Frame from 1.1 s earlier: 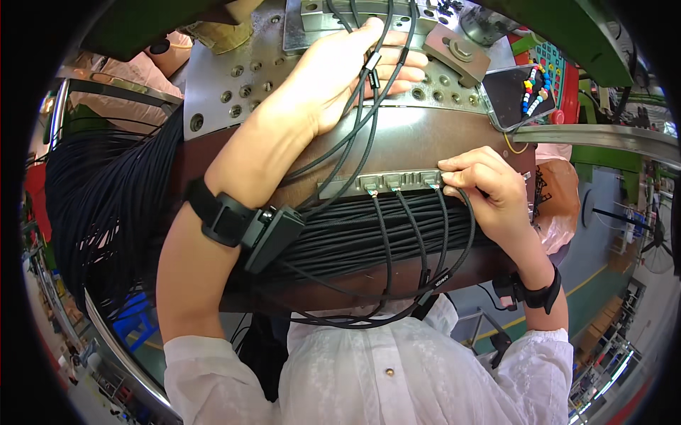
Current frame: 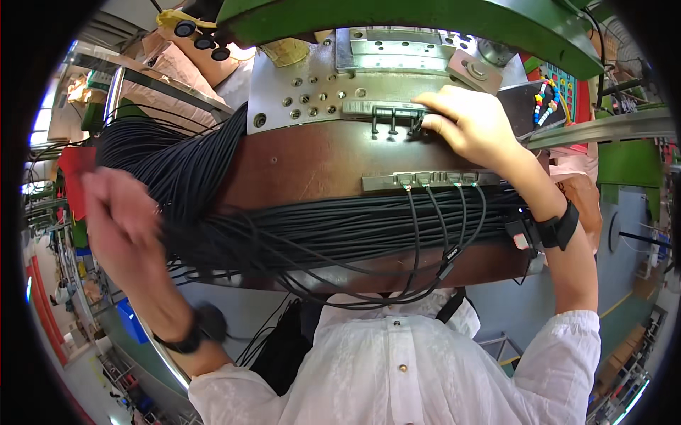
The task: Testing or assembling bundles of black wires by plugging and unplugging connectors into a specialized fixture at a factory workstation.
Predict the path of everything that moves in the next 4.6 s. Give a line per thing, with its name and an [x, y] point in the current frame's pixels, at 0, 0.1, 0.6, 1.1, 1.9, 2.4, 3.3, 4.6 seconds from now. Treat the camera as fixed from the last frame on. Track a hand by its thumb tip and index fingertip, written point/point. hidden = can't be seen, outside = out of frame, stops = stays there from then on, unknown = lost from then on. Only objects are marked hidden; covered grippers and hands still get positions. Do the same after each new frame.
metal fixture bar: [428, 181] [428, 181] [382, 48] hidden hidden hidden hidden hidden
bunch of four black cables: [426, 278] [426, 278] [412, 149] [385, 127] [380, 136] stops
black plastic molding runner: [399, 122] [405, 124] [405, 124] [405, 124] [405, 124] [405, 124] [407, 134] hidden
left hand: [101, 174]/[117, 187] [80, 157]/[109, 142] [432, 141]/[446, 177] [378, 47]/[387, 50] [314, 318]/[332, 286] [297, 287]/[288, 271] [427, 257]/[421, 197] [451, 239]/[457, 245]
right hand: [426, 118]/[421, 98] [431, 128]/[425, 104] [424, 75]/[408, 59] [435, 52]/[428, 39] [585, 227]/[592, 209] [481, 273]/[490, 258] [450, 143]/[437, 124] [462, 203]/[433, 191]

